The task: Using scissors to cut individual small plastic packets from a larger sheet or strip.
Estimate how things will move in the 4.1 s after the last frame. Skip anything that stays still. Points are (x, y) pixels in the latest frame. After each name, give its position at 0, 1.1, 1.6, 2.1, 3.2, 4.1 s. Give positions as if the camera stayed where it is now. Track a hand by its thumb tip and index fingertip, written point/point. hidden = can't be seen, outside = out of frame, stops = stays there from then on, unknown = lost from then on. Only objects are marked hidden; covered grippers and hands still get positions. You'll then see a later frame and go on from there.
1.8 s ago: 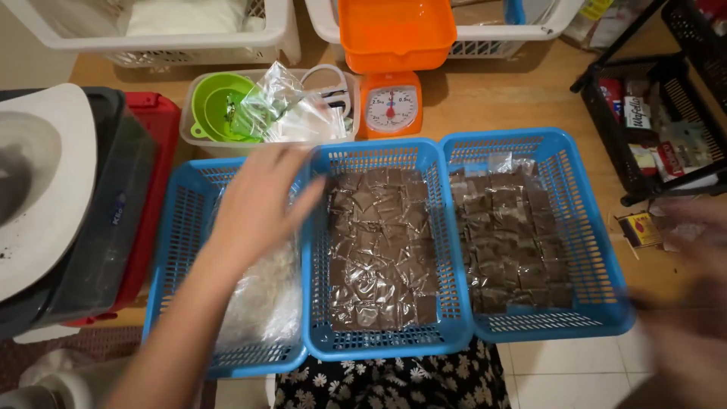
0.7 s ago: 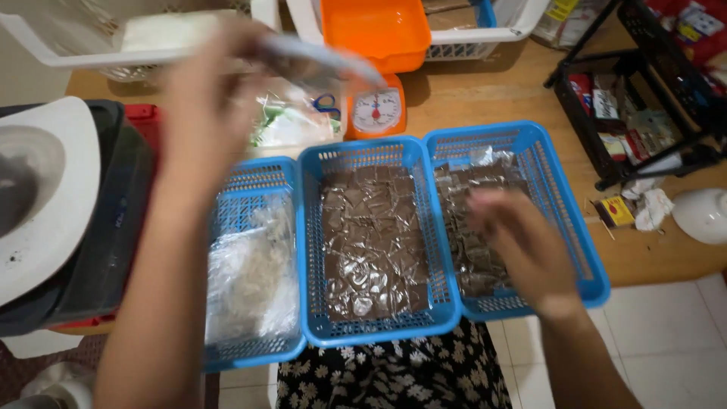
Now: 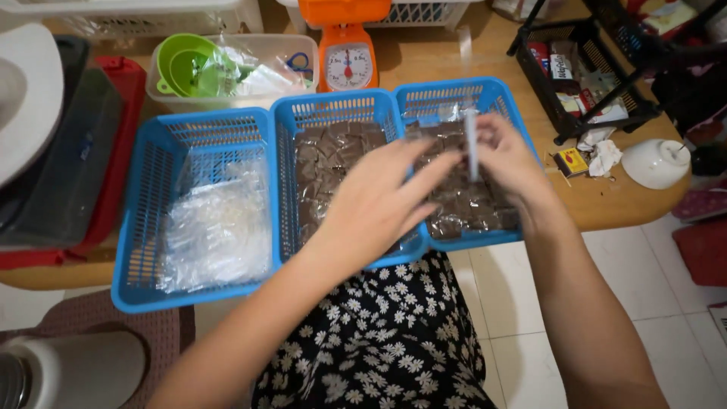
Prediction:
grey-handled scissors: (469, 119) (456, 123) (472, 108) (465, 115) (401, 116) (400, 135)
strip of small brown-filled plastic packets: hidden hidden hidden (463, 187) (319, 97) (318, 102)
left hand: (438, 200)/(453, 165) (327, 273)/(315, 238) (377, 238)/(358, 182) (449, 189)/(466, 184) (321, 107)/(321, 82) (319, 110)/(316, 80)
right hand: (463, 151)/(465, 133) (456, 141)/(474, 134) (470, 122)/(484, 119) (461, 128)/(478, 119) (404, 131)/(407, 118) (400, 150)/(404, 145)

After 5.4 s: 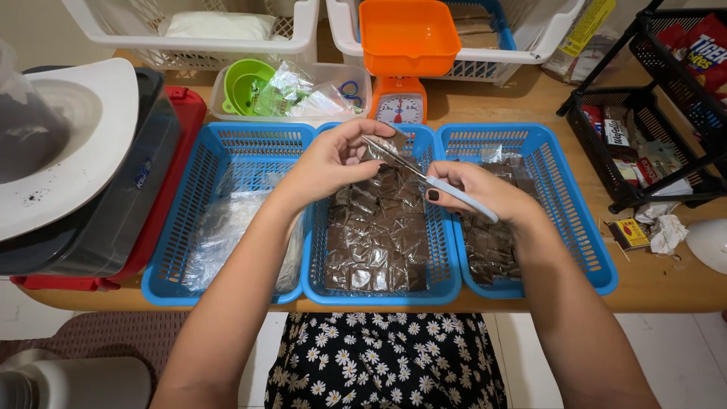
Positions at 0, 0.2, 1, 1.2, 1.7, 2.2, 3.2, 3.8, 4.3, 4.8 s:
strip of small brown-filled plastic packets: (381, 162) (380, 163) (379, 163) (379, 164) (378, 163) (378, 161) (385, 167) (389, 170) stops
left hand: (378, 165)/(390, 130) (380, 167)/(391, 130) (378, 168)/(388, 133) (378, 169)/(386, 135) (374, 168)/(384, 134) (375, 169)/(383, 133) (381, 173)/(388, 138) (392, 174)/(399, 139) (396, 178)/(404, 143) (391, 176)/(401, 129)

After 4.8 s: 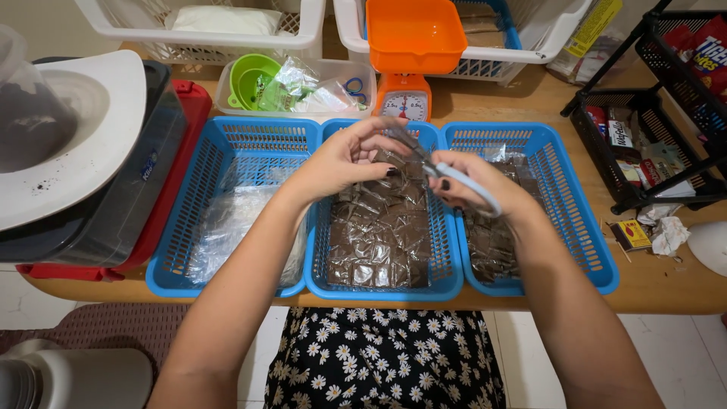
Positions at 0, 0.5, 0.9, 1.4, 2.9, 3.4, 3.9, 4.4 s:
grey-handled scissors: (434, 167) (445, 140) (448, 137) (466, 124) (427, 175) stops
strip of small brown-filled plastic packets: (391, 170) (397, 173) (400, 173) (408, 165) (386, 150) stops
left hand: (395, 172)/(406, 125) (399, 178)/(410, 119) (409, 182)/(414, 126) (399, 173)/(411, 148) (379, 160)/(388, 131) stops
right hand: (431, 178)/(432, 190) (423, 172)/(431, 154) (422, 167)/(432, 149) (437, 146)/(452, 134) (420, 191)/(431, 196) (423, 191)/(432, 196) stops

